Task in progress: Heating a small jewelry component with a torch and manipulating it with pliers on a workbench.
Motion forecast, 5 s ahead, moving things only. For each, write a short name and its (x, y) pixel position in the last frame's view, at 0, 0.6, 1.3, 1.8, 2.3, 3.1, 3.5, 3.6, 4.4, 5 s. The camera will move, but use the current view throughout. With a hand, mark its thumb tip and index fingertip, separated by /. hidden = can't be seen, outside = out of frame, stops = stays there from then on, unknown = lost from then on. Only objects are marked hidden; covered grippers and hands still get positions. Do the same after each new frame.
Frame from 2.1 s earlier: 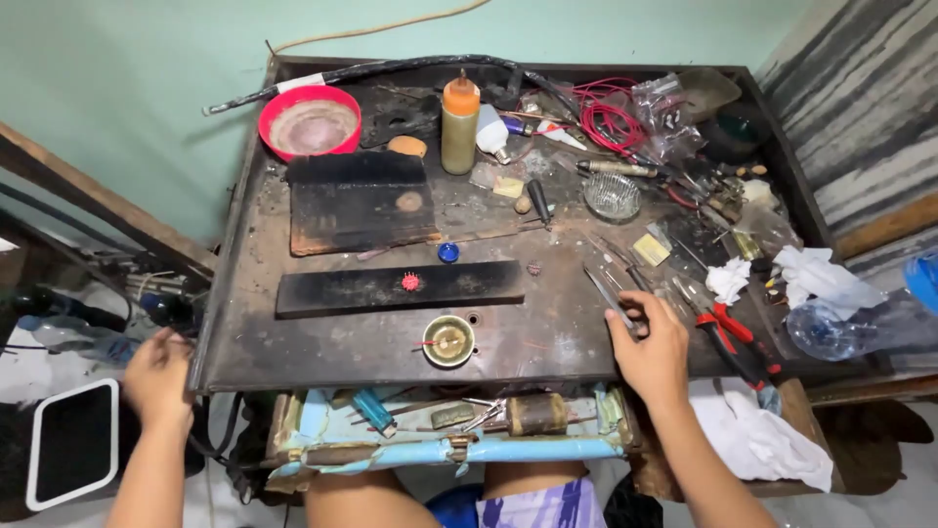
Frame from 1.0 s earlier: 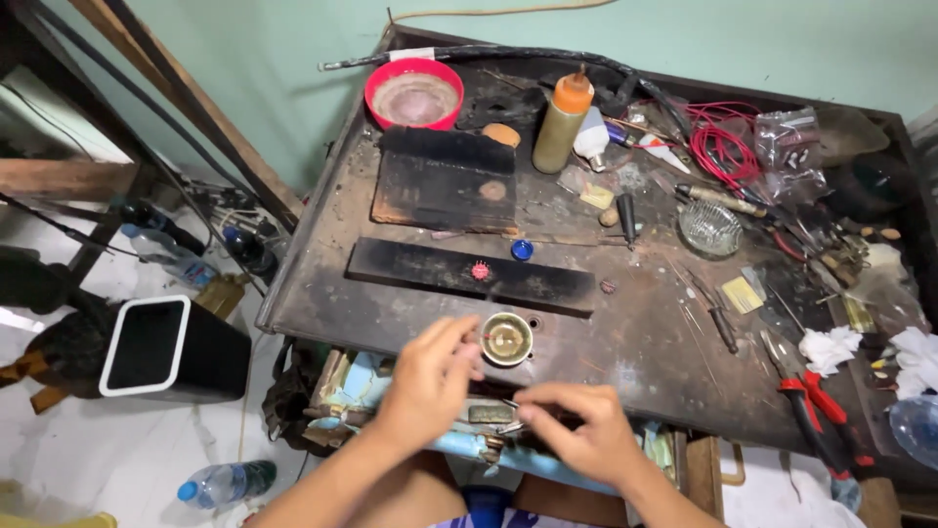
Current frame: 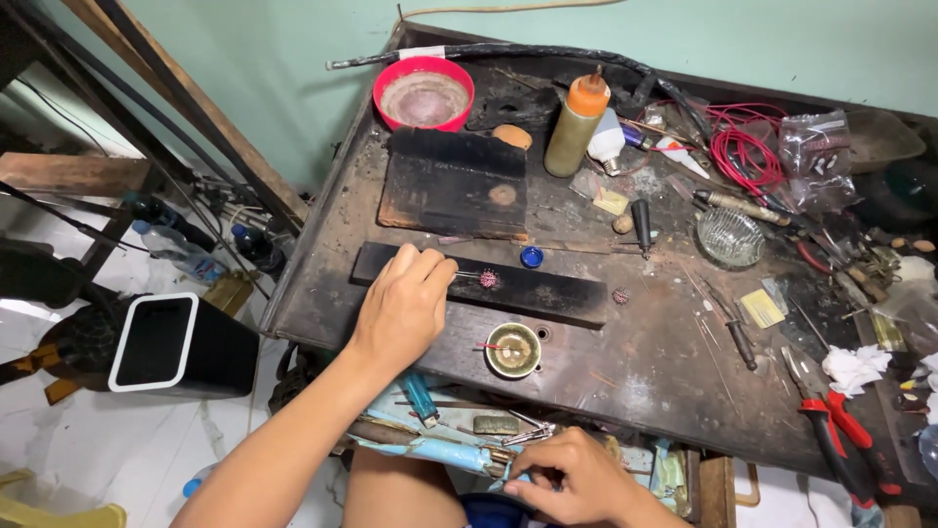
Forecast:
small spiky jewelry setting: (488, 279) (560, 324) (550, 299) (525, 290) (572, 319) (569, 335) (571, 321) (572, 321) (578, 311) (577, 298)
steel tweezers: (457, 273) (504, 335) (502, 309) (495, 307) (521, 341) (516, 358) (517, 348) (516, 348) (514, 344) (522, 325)
left hand: (435, 277)/(449, 274) (493, 330)/(503, 335) (490, 313)/(503, 319) (487, 309)/(480, 330) (497, 360)/(508, 341) (500, 368)/(498, 361) (504, 357)/(502, 353) (504, 356)/(502, 353) (512, 346)/(513, 367) (509, 330)/(508, 355)

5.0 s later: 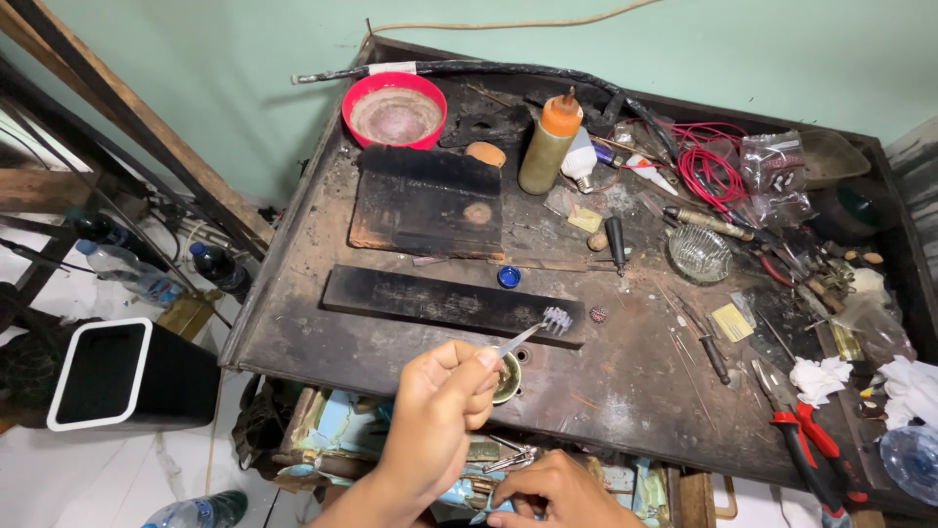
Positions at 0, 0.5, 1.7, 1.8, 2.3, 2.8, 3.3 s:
small spiky jewelry setting: (557, 320) (551, 322) (628, 321) stops
small round copper jewelry setting: (598, 314) (598, 314) hidden hidden (604, 319) (576, 398) (566, 394)
steel tweezers: (503, 351) (502, 353) (603, 313) (610, 310) (589, 311) (560, 394) hidden
left hand: (490, 356)/(489, 382) (490, 360)/(483, 385) (591, 313)/(600, 317) (578, 306)/(585, 311) (554, 305)/(567, 311) (525, 389)/(538, 406) (533, 412)/(534, 405)

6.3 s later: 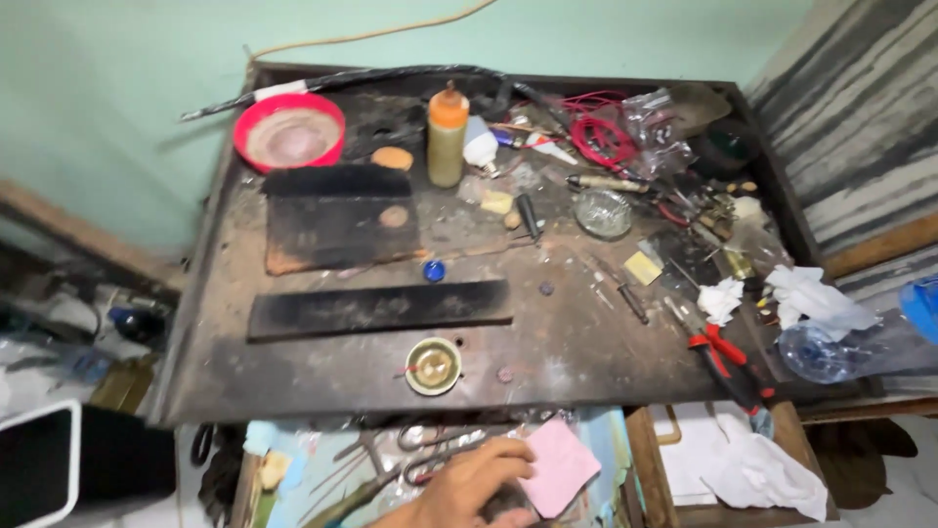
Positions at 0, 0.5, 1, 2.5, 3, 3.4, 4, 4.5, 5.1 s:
small round copper jewelry setting: (504, 375) (504, 375) (504, 375) (504, 375) (504, 375) (504, 375) (530, 377) (537, 377) (538, 351)
long dark metal pliers: hidden hidden hidden (446, 502) (446, 502) (446, 502) (446, 502) (446, 502) outside
left hand: (528, 511)/(529, 471) (481, 519)/(488, 467) outside/(477, 467) (371, 464)/(397, 411) (365, 442)/(396, 394) (379, 442)/(408, 397) (438, 451)/(441, 431) (426, 469)/(430, 475) (441, 519)/(429, 498)

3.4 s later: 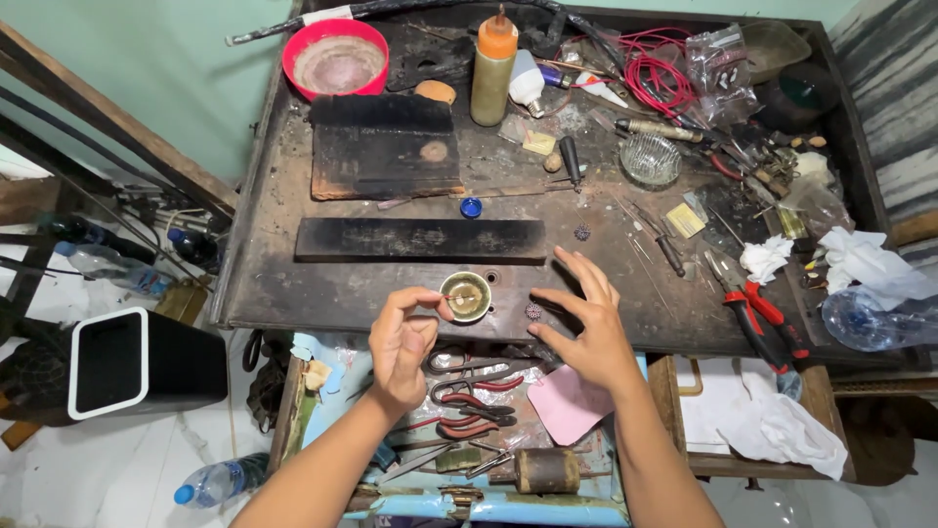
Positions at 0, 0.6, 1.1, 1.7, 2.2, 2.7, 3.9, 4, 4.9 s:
small round copper jewelry setting: (533, 311) (557, 291) (564, 292) (568, 265) (575, 270) (570, 268) (558, 273) stops
long dark metal pliers: (475, 365) (475, 365) (475, 365) (485, 392) (529, 321) (542, 317) (531, 327) stops
left hand: (410, 331)/(437, 297) (463, 345)/(468, 329) (449, 373)/(452, 378) (462, 410)/(452, 392) (530, 391)/(522, 379) (532, 396)/(535, 390) stops
right hand: (529, 330)/(532, 294) (548, 302)/(559, 282) (555, 305)/(571, 280) (560, 284)/(574, 255) (574, 283)/(584, 255) (572, 283)/(580, 258) (564, 285)/(566, 265) (564, 285)/(567, 265) (567, 287)/(573, 268)

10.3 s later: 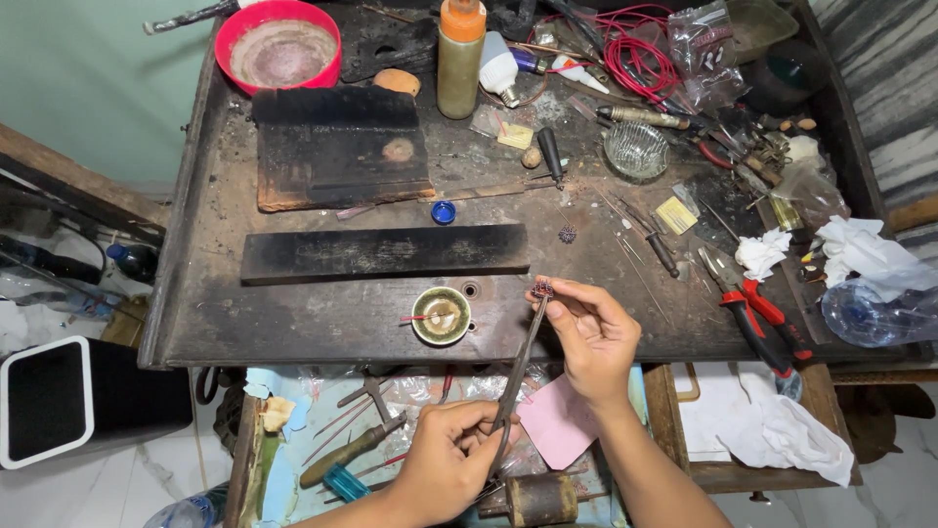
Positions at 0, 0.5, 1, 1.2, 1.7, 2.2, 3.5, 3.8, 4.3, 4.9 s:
small round copper jewelry setting: (542, 290) (543, 291) (544, 290) (544, 289) (545, 289) (541, 288) (544, 290) (552, 295) (555, 310) (512, 357)
long dark metal pliers: (511, 389) (512, 387) (512, 387) (512, 387) (511, 388) (510, 388) (512, 391) (527, 422) (486, 439) (492, 428)
left hand: (516, 429)/(523, 434) (516, 430)/(522, 433) (513, 425)/(522, 433) (511, 421)/(504, 448) (514, 427)/(523, 429) (513, 427)/(525, 423) (512, 433)/(517, 437) (513, 465)/(507, 455) (466, 454)/(447, 444) (476, 381)/(473, 368)
right hand: (550, 307)/(554, 287) (550, 307)/(553, 287) (549, 307)/(554, 288) (551, 305)/(556, 287) (552, 305)/(555, 287) (550, 304)/(553, 286) (554, 306)/(560, 293) (560, 312)/(580, 274) (547, 325)/(569, 304) (508, 371)/(525, 349)

